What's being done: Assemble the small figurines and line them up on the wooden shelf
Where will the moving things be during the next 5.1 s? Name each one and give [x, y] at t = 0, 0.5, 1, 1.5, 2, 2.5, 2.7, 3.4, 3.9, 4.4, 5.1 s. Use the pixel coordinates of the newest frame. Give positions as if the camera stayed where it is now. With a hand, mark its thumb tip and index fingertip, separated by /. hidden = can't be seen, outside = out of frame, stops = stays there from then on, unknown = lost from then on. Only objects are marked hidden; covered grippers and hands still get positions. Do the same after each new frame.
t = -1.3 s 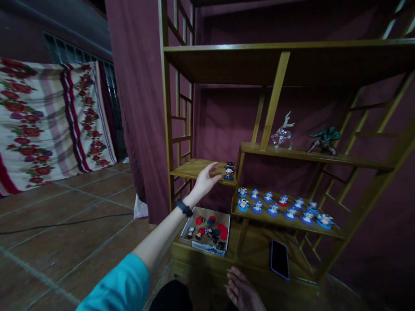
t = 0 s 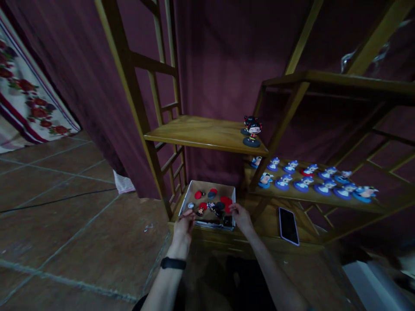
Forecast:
dark grey round base: hidden hidden hidden [216, 200] [196, 200] [188, 202] [188, 201] [185, 200] [186, 200] [196, 203] [201, 200]
small black-haired doll figurine: hidden hidden hidden hidden hidden hidden hidden hidden hidden [210, 207] [209, 197]
left hand: [196, 213]/[193, 207] [193, 205]/[192, 200] [196, 204]/[194, 200] [203, 206]/[202, 203] [195, 202]/[193, 200] [185, 202]/[184, 200] [184, 202]/[184, 200] [183, 202]/[182, 200] [183, 202]/[182, 200] [193, 204]/[191, 201] [202, 203]/[200, 201]
right hand: [232, 210]/[228, 208] [222, 206]/[216, 203] [222, 206]/[218, 203] [219, 198]/[218, 197] [219, 194]/[217, 194] [210, 209]/[210, 205] [211, 204]/[211, 201] [217, 208]/[214, 205] [221, 220]/[218, 214] [212, 208]/[208, 202] [207, 201]/[207, 199]

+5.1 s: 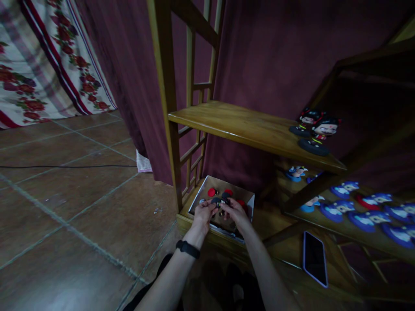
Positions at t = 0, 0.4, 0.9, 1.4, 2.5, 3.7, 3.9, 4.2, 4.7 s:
dark grey round base: [216, 200] [216, 201] [216, 201] [215, 202] [215, 205] [218, 219] [223, 239] [222, 279] [227, 292]
small black-haired doll figurine: [225, 200] [228, 201] [226, 200] [226, 201] [224, 206] [218, 210] [223, 228] [221, 263] [225, 275]
left hand: [216, 205]/[215, 201] [217, 205]/[216, 200] [220, 204]/[219, 202] [221, 205]/[221, 203] [220, 210]/[219, 208] [219, 215]/[218, 213] [222, 235]/[220, 230] [221, 273]/[220, 266] [225, 282]/[223, 277]
right hand: [223, 204]/[223, 201] [225, 201]/[226, 198] [222, 202]/[224, 198] [223, 204]/[223, 199] [221, 210]/[221, 205] [223, 215]/[223, 214] [228, 235]/[227, 233] [227, 279]/[226, 272] [236, 289]/[233, 278]

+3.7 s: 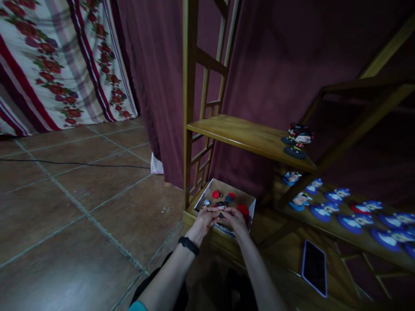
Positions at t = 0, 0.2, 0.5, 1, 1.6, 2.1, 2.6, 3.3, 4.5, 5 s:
dark grey round base: [220, 215] [224, 231] [221, 264] [224, 274] [224, 273] [229, 276] [227, 275] stops
small black-haired doll figurine: [221, 207] [224, 222] [221, 250] [223, 260] [221, 258] [225, 264] [226, 266] [224, 262] [223, 259] [225, 259]
left hand: [222, 212]/[221, 210] [223, 228]/[222, 225] [221, 259]/[219, 254] [224, 267]/[222, 262] [226, 277]/[223, 264] [231, 282]/[228, 272] [233, 277]/[230, 274] [226, 272]/[221, 265] stops
right hand: [225, 211]/[225, 211] [228, 227]/[228, 227] [225, 262]/[224, 258] [232, 271]/[230, 263] [231, 268]/[228, 260] [232, 267]/[228, 251] [231, 266]/[227, 253] [233, 269]/[231, 261] [228, 268]/[228, 265] [228, 267]/[227, 263]

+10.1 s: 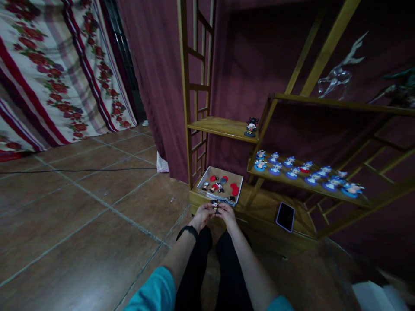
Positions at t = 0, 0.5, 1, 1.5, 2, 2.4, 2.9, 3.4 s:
dark grey round base: hidden [215, 212] [217, 212] [216, 211] [215, 212] [211, 209] [196, 160] [201, 138]
small black-haired doll figurine: [215, 206] [214, 205] [216, 205] [216, 205] [215, 205] [211, 203] [195, 152] [200, 129]
left hand: [217, 211]/[214, 208] [219, 211]/[214, 209] [217, 209]/[216, 207] [220, 213]/[218, 206] [221, 215]/[219, 208] [217, 212]/[216, 207] [201, 162]/[199, 159] [204, 140]/[201, 132]
right hand: [218, 208]/[219, 206] [219, 209]/[219, 205] [220, 210]/[220, 204] [220, 208]/[220, 204] [221, 209]/[220, 205] [222, 210]/[220, 205] [225, 208]/[224, 204] [229, 177]/[227, 174]

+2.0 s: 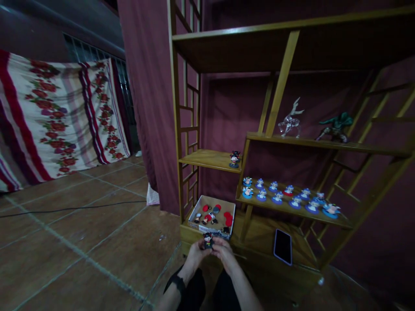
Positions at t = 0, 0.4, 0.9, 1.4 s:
dark grey round base: [207, 248] [203, 245] [186, 193] [191, 173]
small black-haired doll figurine: [207, 240] [203, 238] [186, 186] [190, 165]
left hand: [214, 252]/[212, 243] [209, 249]/[208, 242] [191, 195]/[189, 191] [194, 174]/[190, 167]
right hand: [213, 245]/[212, 239] [214, 245]/[212, 239] [218, 243]/[217, 238] [218, 208]/[217, 204]

